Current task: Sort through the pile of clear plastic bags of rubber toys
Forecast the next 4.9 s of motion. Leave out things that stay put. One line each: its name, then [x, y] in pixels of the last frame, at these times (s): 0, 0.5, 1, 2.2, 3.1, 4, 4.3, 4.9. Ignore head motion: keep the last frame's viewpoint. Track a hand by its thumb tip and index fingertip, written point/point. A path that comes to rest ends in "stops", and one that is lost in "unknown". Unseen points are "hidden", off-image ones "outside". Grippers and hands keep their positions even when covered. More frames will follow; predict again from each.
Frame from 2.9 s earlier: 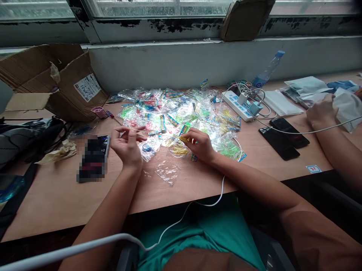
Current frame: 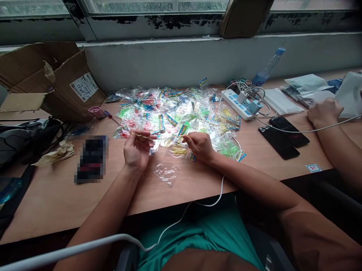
yellow stretchy rubber toy: [184, 140] [181, 140] [182, 137] [181, 137] [180, 141] [179, 145] [183, 138] [233, 112]
left hand: [132, 124]/[146, 134] [139, 127]/[151, 132] [150, 129]/[153, 127] [163, 138]/[163, 137] [166, 142]/[164, 138] [177, 150]/[176, 145] [178, 152]/[178, 145] [176, 153]/[177, 153]
right hand: [183, 137]/[187, 147] [178, 141]/[182, 145] [181, 138]/[178, 138] [183, 139]/[177, 137] [178, 143]/[180, 141] [176, 148]/[178, 146] [181, 137]/[186, 140] [234, 107]/[237, 107]

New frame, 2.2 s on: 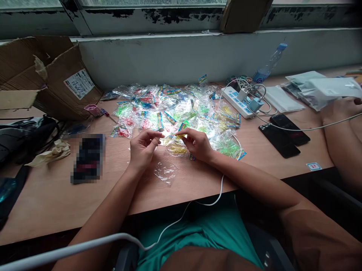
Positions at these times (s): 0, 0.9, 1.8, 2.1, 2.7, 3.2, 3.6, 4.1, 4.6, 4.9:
yellow stretchy rubber toy: [180, 135] [179, 140] [178, 144] [182, 136] [233, 110] [226, 121] [229, 120] [225, 126] stops
empty clear plastic bag: [165, 172] [165, 172] [165, 172] [165, 172] [165, 172] [165, 172] [165, 172] [165, 172] [177, 169] [188, 171]
left hand: [162, 137]/[161, 136] [165, 140]/[162, 137] [175, 149]/[174, 144] [177, 151]/[176, 144] [175, 152]/[176, 152] [172, 148]/[172, 150] [152, 175]/[155, 169] [149, 207]/[152, 188] [185, 190]/[186, 178] [190, 185]/[189, 184]
right hand: [182, 138]/[176, 136] [177, 141]/[179, 140] [175, 147]/[177, 144] [180, 135]/[185, 138] [234, 104]/[237, 105] [225, 123]/[225, 115] [224, 124]/[222, 115] [219, 120]/[226, 117] [227, 113]/[231, 113] [231, 110]/[232, 110]

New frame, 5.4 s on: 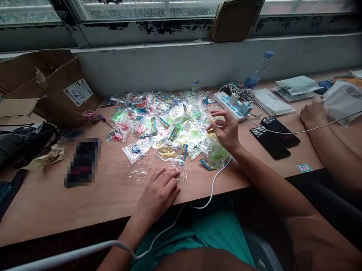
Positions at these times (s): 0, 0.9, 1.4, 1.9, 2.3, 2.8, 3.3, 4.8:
yellow stretchy rubber toy: [215, 126] [216, 125] [205, 130] [210, 135] [210, 133] [206, 134] [205, 133] [208, 126]
empty clear plastic bag: [179, 175] [181, 179] [180, 178] [180, 178] [180, 177] [181, 179] [180, 179] [171, 179]
left hand: [178, 186]/[177, 190] [177, 187]/[179, 183] [177, 188]/[179, 182] [180, 191]/[182, 176] [181, 191]/[183, 183] [181, 191]/[183, 183] [182, 190]/[183, 183] [177, 205]/[177, 183]
right hand: [210, 123]/[212, 117] [217, 120]/[214, 120] [202, 134]/[202, 130] [206, 133]/[212, 136] [205, 134]/[219, 142] [202, 135]/[208, 138] [203, 133]/[207, 136] [209, 127]/[208, 131]

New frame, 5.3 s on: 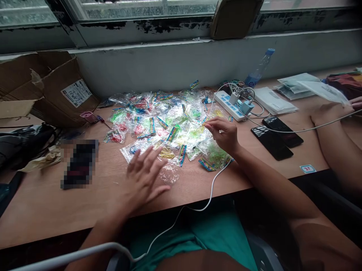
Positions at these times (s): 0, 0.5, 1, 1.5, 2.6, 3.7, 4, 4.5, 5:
yellow stretchy rubber toy: [207, 124] [206, 127] [215, 125] [211, 121] [218, 112] [215, 119] [218, 121] hidden hidden
clear bag with blue rubber toy: [132, 151] [133, 150] [128, 153] [123, 148] [121, 150] stops
clear bag with green rubber toy: hidden hidden hidden hidden hidden [174, 137] [164, 152] stops
left hand: [169, 183]/[166, 161] [140, 151]/[137, 140] [132, 145]/[131, 138] [139, 149]/[138, 140] [171, 178]/[182, 163] [182, 144]/[179, 129] [161, 152]/[159, 138] [154, 147]/[145, 125] [161, 155]/[165, 148]
right hand: [206, 126]/[204, 129] [205, 128]/[215, 134] [217, 122]/[215, 134] [215, 122]/[208, 130] [223, 117]/[216, 109] [218, 119]/[212, 120] [214, 117]/[221, 129] [210, 124]/[213, 127] [212, 141]/[218, 140]

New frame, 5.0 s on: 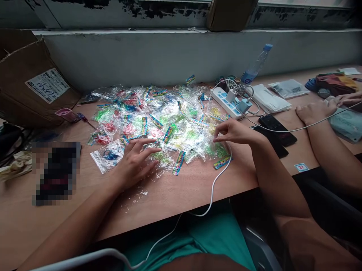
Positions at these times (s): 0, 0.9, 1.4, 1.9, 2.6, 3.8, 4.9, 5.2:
clear bag with green rubber toy: [217, 151] [217, 151] [211, 147] [212, 148] [210, 145] [214, 147] [194, 151] [203, 129]
left hand: [156, 159]/[161, 151] [154, 158]/[159, 151] [156, 161]/[160, 155] [157, 162]/[161, 156] [157, 161]/[160, 156] [157, 161]/[161, 154] [158, 162]/[161, 156] [162, 164]/[167, 151]
right hand: [211, 142]/[217, 141] [215, 119]/[214, 119] [206, 162]/[193, 144] [210, 153]/[209, 151] [205, 158]/[200, 139] [215, 115]/[215, 122] [194, 153]/[197, 156] [208, 118]/[207, 118]

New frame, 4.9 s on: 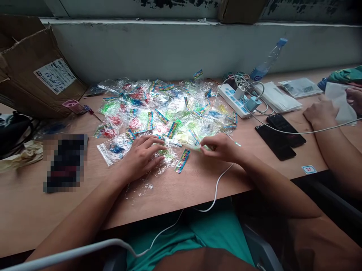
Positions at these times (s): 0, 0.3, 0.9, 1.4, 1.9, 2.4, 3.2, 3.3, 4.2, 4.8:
clear bag with green rubber toy: [199, 148] [210, 126] [203, 154] stops
clear bag with yellow rubber toy: hidden hidden [221, 113] [219, 117] [198, 127] [201, 135] [201, 135] [201, 135] hidden hidden
clear bag with yellow rubber toy: hidden hidden hidden hidden [222, 113] [223, 119] [226, 117] [224, 113] [218, 123] [217, 170]
left hand: [163, 156]/[166, 151] [168, 159]/[172, 147] [163, 159]/[167, 149] [162, 157]/[169, 146] [162, 156]/[168, 146] [162, 156]/[170, 147] [161, 155]/[168, 147] [161, 155]/[169, 145] [161, 156]/[167, 140] [161, 156]/[168, 142]
right hand: [200, 149]/[203, 152] [217, 114]/[215, 114] [217, 127]/[224, 124] [225, 112]/[233, 124] [209, 125]/[212, 125] [226, 125]/[230, 120] [230, 111]/[231, 113] [228, 109]/[228, 112] [221, 120]/[223, 120] [201, 133]/[221, 134]

